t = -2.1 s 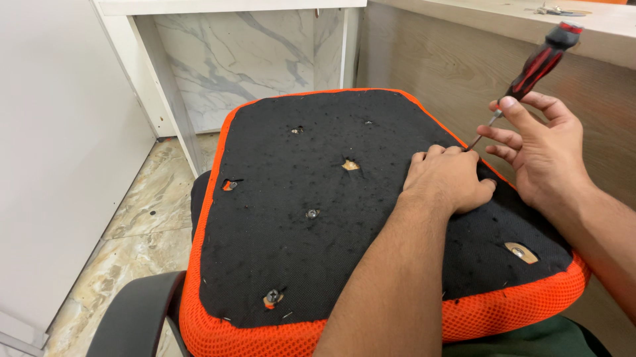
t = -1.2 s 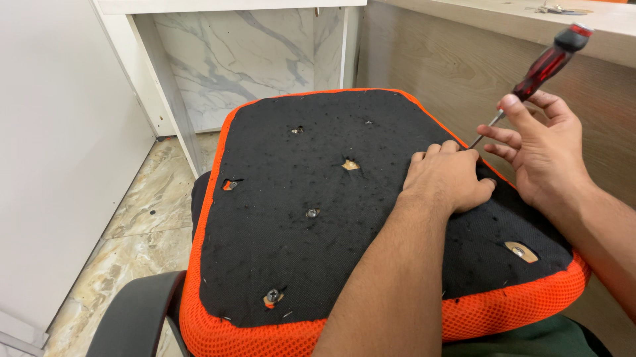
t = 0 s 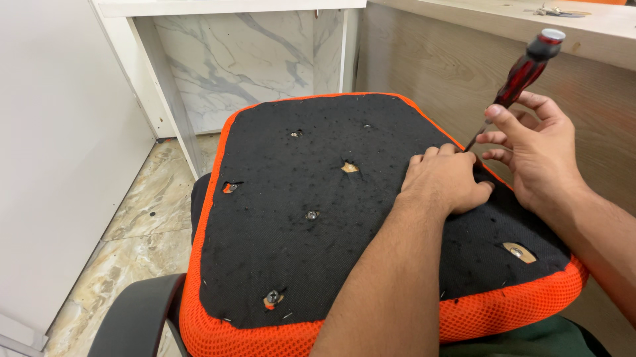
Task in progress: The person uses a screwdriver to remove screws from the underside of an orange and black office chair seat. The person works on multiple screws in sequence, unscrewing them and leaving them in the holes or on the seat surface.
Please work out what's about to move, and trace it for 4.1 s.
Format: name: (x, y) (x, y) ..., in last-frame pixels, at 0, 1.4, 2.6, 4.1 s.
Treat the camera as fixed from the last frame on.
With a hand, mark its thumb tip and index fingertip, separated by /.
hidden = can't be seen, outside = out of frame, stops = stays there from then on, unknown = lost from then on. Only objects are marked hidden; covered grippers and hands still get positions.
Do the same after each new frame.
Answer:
right hand: (495, 110)/(507, 101) (489, 111)/(505, 100) (496, 113)/(511, 99) (505, 107)/(522, 100)

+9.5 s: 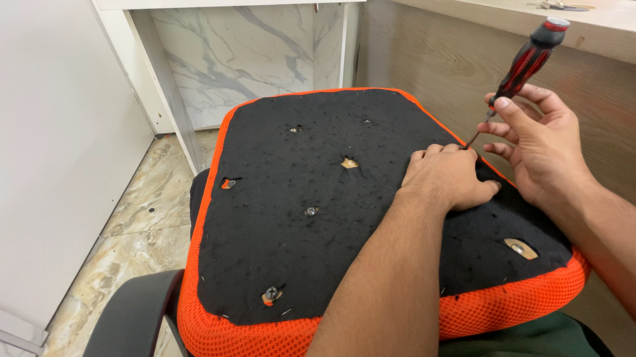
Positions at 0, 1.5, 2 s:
red and black screwdriver: (514, 81) (397, 172) (379, 165)
left hand: (494, 191)/(472, 168) (408, 181)/(394, 166) (378, 191)/(361, 158)
right hand: (501, 103)/(511, 93) (419, 184)/(403, 162) (422, 198)/(414, 150)

